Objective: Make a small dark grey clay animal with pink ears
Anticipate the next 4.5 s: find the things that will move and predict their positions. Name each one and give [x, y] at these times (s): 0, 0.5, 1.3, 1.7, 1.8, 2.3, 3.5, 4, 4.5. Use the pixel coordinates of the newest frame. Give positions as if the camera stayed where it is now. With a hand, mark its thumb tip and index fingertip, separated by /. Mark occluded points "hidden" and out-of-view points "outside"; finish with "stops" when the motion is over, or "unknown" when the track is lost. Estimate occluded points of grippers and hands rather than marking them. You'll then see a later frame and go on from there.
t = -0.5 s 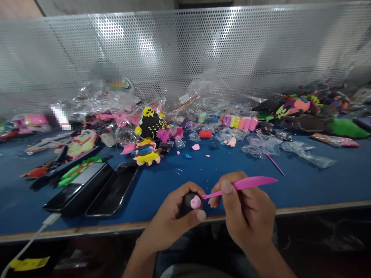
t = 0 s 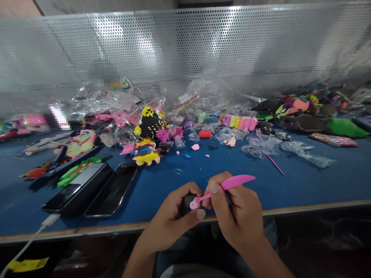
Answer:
dark grey clay figure with pink tip: [190, 204] [190, 203] [192, 183] [190, 186] [189, 186] [190, 186] [197, 202] stops
pink plastic sculpting knife: [227, 185] [258, 180] [219, 159] stops
left hand: [204, 209]/[201, 205] [205, 210]/[201, 206] [194, 192]/[200, 174] [189, 191]/[192, 177] [188, 192]/[191, 179] [185, 192]/[187, 177] [203, 204]/[199, 194] [194, 203]/[195, 191] [183, 195]/[189, 200]
right hand: [214, 184]/[209, 199] [234, 176]/[226, 188] [224, 165]/[214, 162] [217, 173]/[209, 173] [217, 174]/[208, 174] [215, 176]/[207, 176] [198, 203]/[192, 189] [198, 200]/[194, 188] [199, 201]/[191, 192]

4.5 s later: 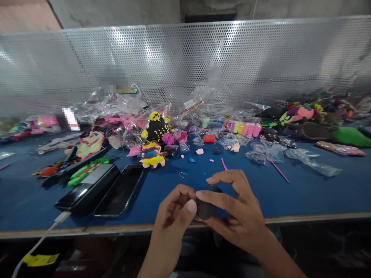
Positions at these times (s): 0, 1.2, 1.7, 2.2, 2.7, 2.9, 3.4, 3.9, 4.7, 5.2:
dark grey clay figure with pink tip: [208, 204] [213, 213] [211, 223] [209, 232] [211, 206] [210, 194] [203, 185] [206, 188] [205, 196] [210, 210]
left hand: [192, 197]/[197, 203] [200, 216]/[198, 191] [198, 215]/[201, 192] [194, 216]/[208, 207] [198, 200]/[212, 204] [198, 192]/[211, 193] [196, 184]/[210, 193] [201, 188]/[212, 192] [205, 201]/[205, 185] [207, 222]/[208, 202]
right hand: [207, 204]/[200, 195] [211, 207]/[204, 200] [212, 206]/[202, 203] [205, 211]/[196, 210] [196, 221]/[195, 194] [198, 211]/[196, 191] [207, 191]/[198, 183] [205, 197]/[202, 188] [212, 205]/[207, 182] [218, 216]/[213, 187]

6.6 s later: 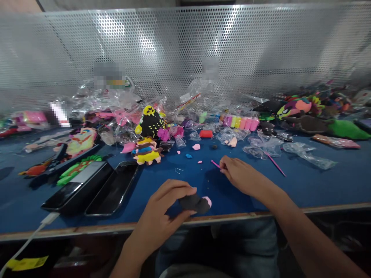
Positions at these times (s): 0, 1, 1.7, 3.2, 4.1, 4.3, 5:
dark grey clay figure with pink tip: [195, 203] [188, 141] [175, 165] [182, 175] [183, 176] [184, 176] [179, 175]
pink plastic sculpting knife: [219, 166] [225, 173] [170, 235] [199, 180] [197, 178] [196, 178] [203, 176]
left hand: [190, 206]/[197, 191] [186, 140]/[193, 136] [172, 164]/[177, 160] [176, 166]/[189, 162] [172, 164]/[191, 163] [175, 163]/[191, 164] [173, 166]/[185, 163]
right hand: [225, 167]/[221, 170] [215, 167]/[214, 168] [187, 223]/[185, 217] [201, 175]/[203, 187] [195, 174]/[204, 184] [196, 174]/[205, 184] [206, 171]/[213, 185]

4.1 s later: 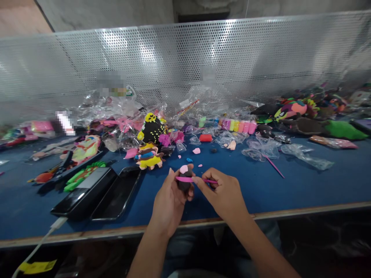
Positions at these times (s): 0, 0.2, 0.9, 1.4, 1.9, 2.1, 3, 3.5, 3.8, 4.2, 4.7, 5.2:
dark grey clay figure with pink tip: [184, 179] [185, 179] [181, 178] [189, 176] [192, 175] [194, 177] [195, 180] [198, 188] [198, 190] [203, 190] [201, 190] [204, 191]
pink plastic sculpting knife: [197, 181] [196, 180] [203, 179] [223, 175] [221, 172] stops
left hand: [174, 167]/[191, 167] [176, 167]/[192, 167] [175, 170]/[186, 167] [184, 172]/[190, 172] [189, 174]/[187, 174] [190, 175]/[190, 172] [193, 181]/[188, 168] [194, 190]/[195, 182] [193, 192]/[196, 183] [191, 188]/[197, 187] [192, 194]/[194, 182] [195, 199]/[202, 191]
right hand: [195, 177]/[204, 187] [196, 176]/[205, 187] [206, 174]/[212, 187] [217, 171]/[215, 169] [192, 188]/[193, 172] [194, 189]/[193, 174] [198, 189]/[196, 176] [200, 194]/[198, 181] [201, 197]/[199, 183] stops

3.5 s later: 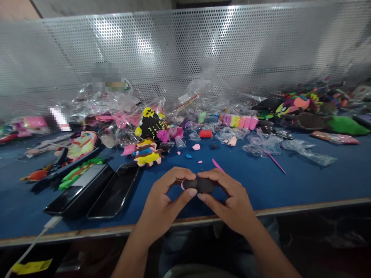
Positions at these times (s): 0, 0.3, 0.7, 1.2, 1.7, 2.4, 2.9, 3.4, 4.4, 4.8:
dark grey clay figure with pink tip: [198, 185] [198, 187] [203, 187] [201, 187] [204, 189] [196, 185] [190, 189] [185, 189] [190, 189] [191, 189]
left hand: [194, 188]/[195, 179] [193, 190]/[196, 181] [190, 186]/[197, 185] [192, 192]/[194, 179] [195, 197]/[203, 189] [195, 188]/[196, 180] [191, 193]/[195, 183] [192, 192]/[195, 184] [189, 195]/[195, 189] [189, 195]/[191, 177]
right hand: [200, 192]/[198, 178] [201, 194]/[199, 180] [201, 194]/[199, 179] [202, 194]/[201, 179] [203, 196]/[201, 179] [202, 191]/[201, 179] [202, 201]/[198, 177] [194, 209]/[189, 183] [207, 205]/[201, 185] [207, 203]/[204, 181]

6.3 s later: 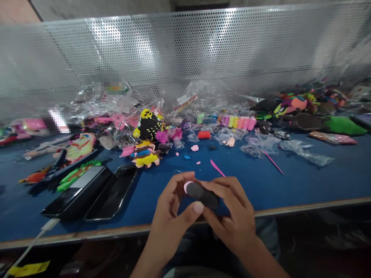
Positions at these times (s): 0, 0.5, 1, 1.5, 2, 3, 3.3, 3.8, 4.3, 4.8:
dark grey clay figure with pink tip: [201, 195] [202, 197] [202, 198] [202, 196] [210, 200] [210, 204] [202, 211] [202, 208] [197, 198] [197, 200]
left hand: [201, 201]/[194, 178] [195, 202]/[199, 189] [193, 196]/[199, 189] [190, 200]/[198, 191] [188, 200]/[198, 198] [182, 208]/[191, 202] [194, 212]/[197, 204] [194, 210]/[197, 199] [190, 199]/[196, 191] [199, 205]/[200, 195]
right hand: [204, 197]/[202, 188] [202, 203]/[200, 192] [200, 203]/[198, 193] [202, 203]/[199, 186] [206, 205]/[205, 190] [210, 210]/[212, 194] [203, 218]/[203, 200] [204, 214]/[203, 200] [202, 206]/[196, 191] [207, 204]/[200, 194]

